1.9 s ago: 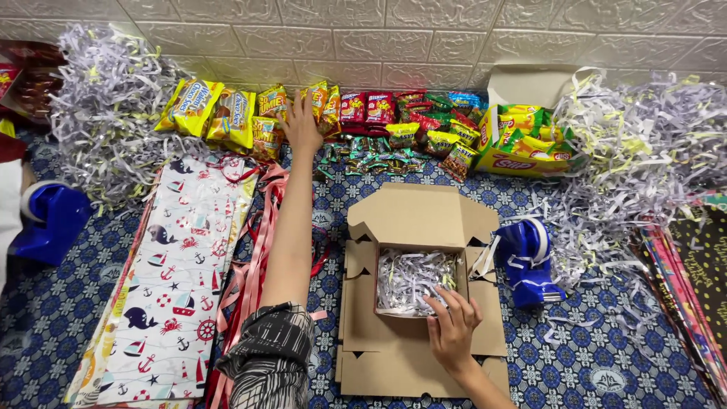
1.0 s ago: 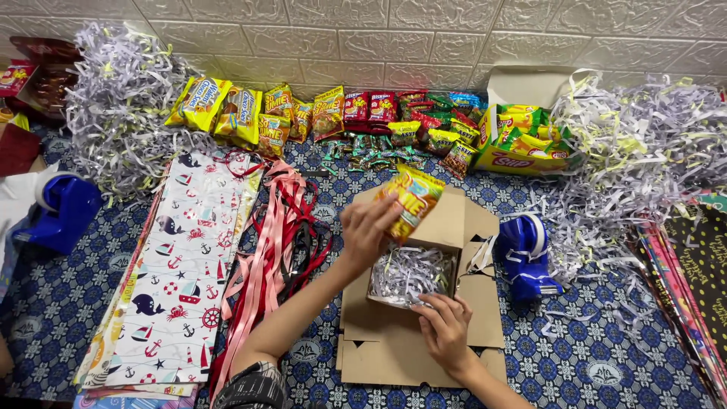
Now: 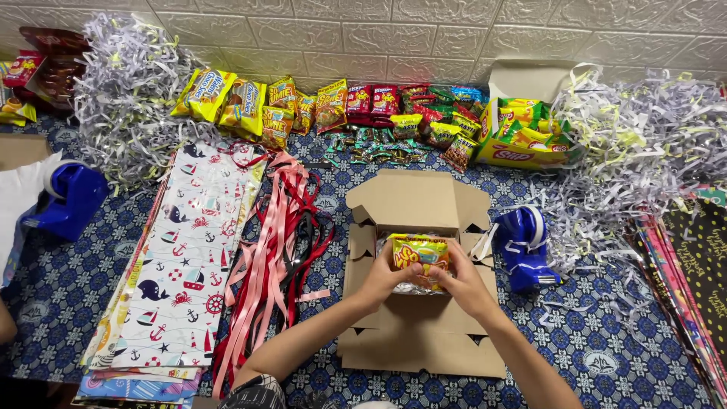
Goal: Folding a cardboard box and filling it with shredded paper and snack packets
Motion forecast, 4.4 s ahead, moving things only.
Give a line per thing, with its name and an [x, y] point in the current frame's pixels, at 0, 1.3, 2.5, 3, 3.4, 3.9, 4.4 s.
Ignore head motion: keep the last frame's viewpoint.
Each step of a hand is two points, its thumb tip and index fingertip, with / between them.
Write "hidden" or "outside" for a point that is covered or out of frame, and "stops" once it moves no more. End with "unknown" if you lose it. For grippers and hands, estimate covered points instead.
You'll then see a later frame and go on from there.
yellow So Yumie snack packet: [419, 260] [421, 256] [405, 231] [405, 232] [420, 248] [421, 252] [426, 255]
left hand: [424, 269]/[413, 242] [428, 267]/[411, 257] [396, 239]/[389, 229] [402, 243]/[395, 230] [411, 252]/[403, 235] [381, 257]/[382, 242] [380, 275]/[385, 248]
right hand: [426, 269]/[428, 239] [444, 240]/[445, 240] [402, 270]/[412, 275] [446, 256]/[458, 235] [413, 291]/[413, 249] [410, 288]/[413, 248] [415, 281]/[416, 250]

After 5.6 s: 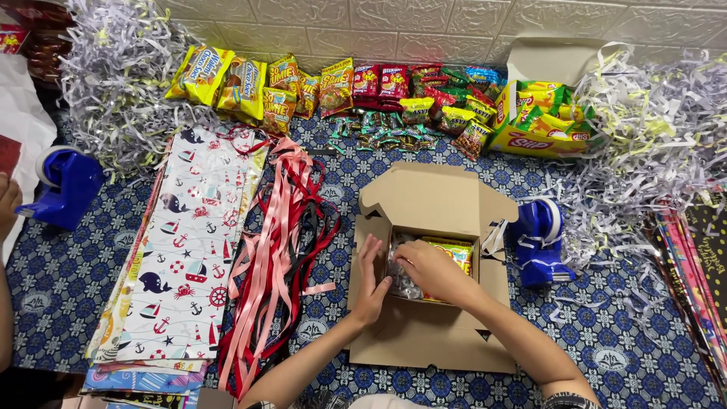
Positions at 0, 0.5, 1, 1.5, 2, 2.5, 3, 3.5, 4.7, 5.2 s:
small yellow and brown snack packet: [471, 139] [471, 139] [465, 145] [403, 234] [399, 241] [403, 240] [405, 241] [406, 241] stops
left hand: [389, 274]/[381, 239] [391, 277]/[404, 255] [391, 277]/[405, 257] [390, 276]/[403, 259] [390, 277]/[395, 267] stops
right hand: [399, 261]/[396, 257] [449, 173]/[446, 168] [472, 149]/[488, 140] [415, 232]/[414, 205] [412, 244]/[403, 235] [414, 257]/[410, 240] [409, 243]/[409, 232] [411, 246]/[412, 236] [545, 131]/[552, 112] [541, 130]/[546, 121]

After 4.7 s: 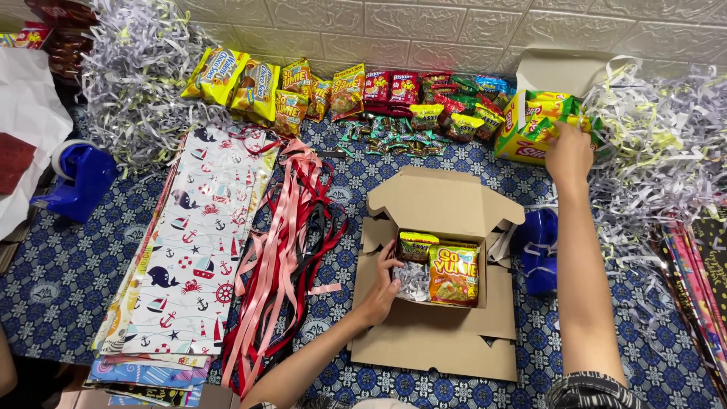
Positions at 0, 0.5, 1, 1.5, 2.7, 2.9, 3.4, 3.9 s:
yellow and green Siip packet: [567, 123] [568, 124] [418, 240] [418, 278] [416, 268] stops
red Biskuat packet: [404, 87] [404, 87] [404, 87] [404, 87] [404, 87] [399, 90] [405, 190] [396, 274]
right hand: [553, 140]/[560, 122] [549, 139]/[554, 130] [428, 239]/[426, 221] [426, 277]/[424, 258] [396, 111]/[400, 94] [400, 93]/[404, 94] [419, 197]/[417, 192] [414, 287]/[415, 275]

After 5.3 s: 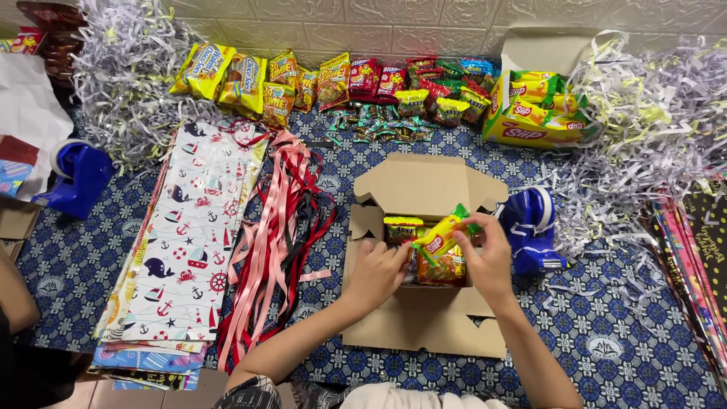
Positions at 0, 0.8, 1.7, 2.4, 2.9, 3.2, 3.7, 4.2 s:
yellow and green Siip packet: [442, 235] [413, 259] [405, 261] stops
teal and brown wrapped candies: hidden hidden hidden hidden [393, 131] [403, 117] [419, 225] [436, 270]
left hand: [405, 264]/[410, 246] [393, 264]/[390, 248] [381, 254]/[392, 233] stops
right hand: [459, 231]/[469, 223] [416, 255]/[416, 241] [399, 271]/[402, 249] [381, 141]/[387, 120] [393, 134]/[385, 128] [406, 119]/[399, 109] [418, 225]/[408, 218] [456, 273]/[430, 257]

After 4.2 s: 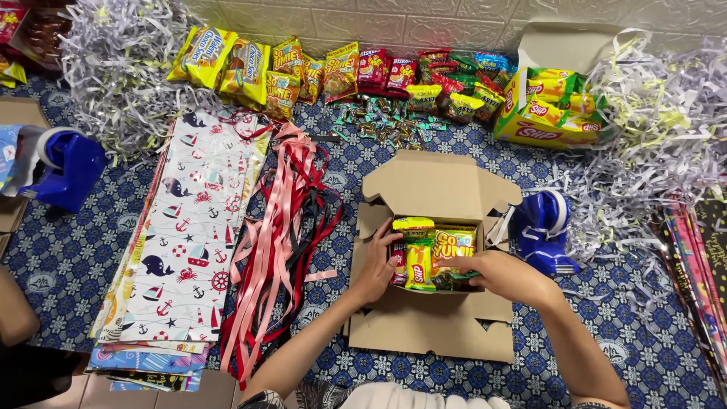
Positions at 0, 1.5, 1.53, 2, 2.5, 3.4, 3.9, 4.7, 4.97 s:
teal and brown wrapped candies: [450, 276] [446, 276] [446, 276] [445, 279] [444, 280] [428, 286] stops
teal wrapped candy: hidden hidden hidden hidden hidden hidden hidden [425, 120] [418, 212]
right hand: [471, 280]/[443, 262] [458, 269]/[461, 262] [458, 273]/[462, 266] [460, 287]/[457, 291] [449, 282]/[454, 278] [407, 144]/[408, 130] [409, 146]/[404, 136] [433, 121]/[430, 116] [433, 203]/[427, 202]

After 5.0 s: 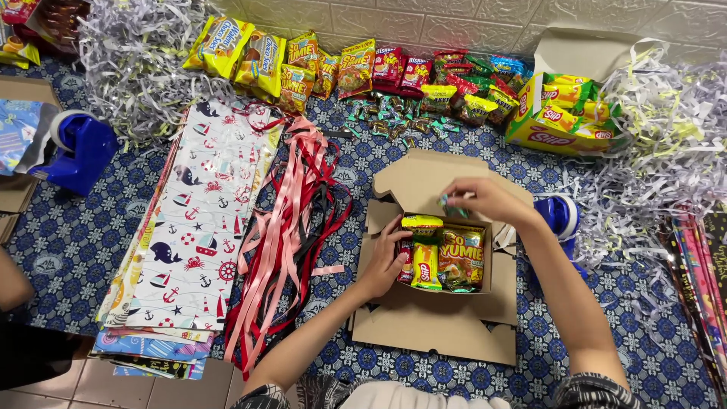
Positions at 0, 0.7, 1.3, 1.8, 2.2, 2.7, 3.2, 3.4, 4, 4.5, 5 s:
cardboard box with hinged lid: [445, 239] [443, 239] [444, 240] [444, 240] [445, 239] [451, 243] [464, 234] [469, 232] [458, 224] [455, 219] [450, 217]
teal wrapped candy: [452, 204] [462, 272] [475, 278] [475, 285] [475, 285] [475, 285] [475, 285] [475, 285] hidden hidden hidden
left hand: [405, 254]/[412, 234] [405, 254]/[412, 235] [406, 254]/[412, 235] [405, 254]/[412, 234] [403, 255]/[412, 234] [394, 249]/[406, 228] [413, 264]/[416, 242] [427, 277]/[427, 244] [430, 263]/[422, 228] [423, 259]/[416, 223] [414, 260]/[424, 223]
right hand: [446, 202]/[440, 201] [455, 288]/[455, 267] [472, 280]/[472, 265] [471, 267]/[474, 256] [491, 221]/[488, 206] [493, 227]/[491, 211] [505, 255]/[549, 245] [501, 257]/[556, 252] [455, 301]/[456, 300] [465, 279]/[463, 251] [446, 253]/[450, 234]

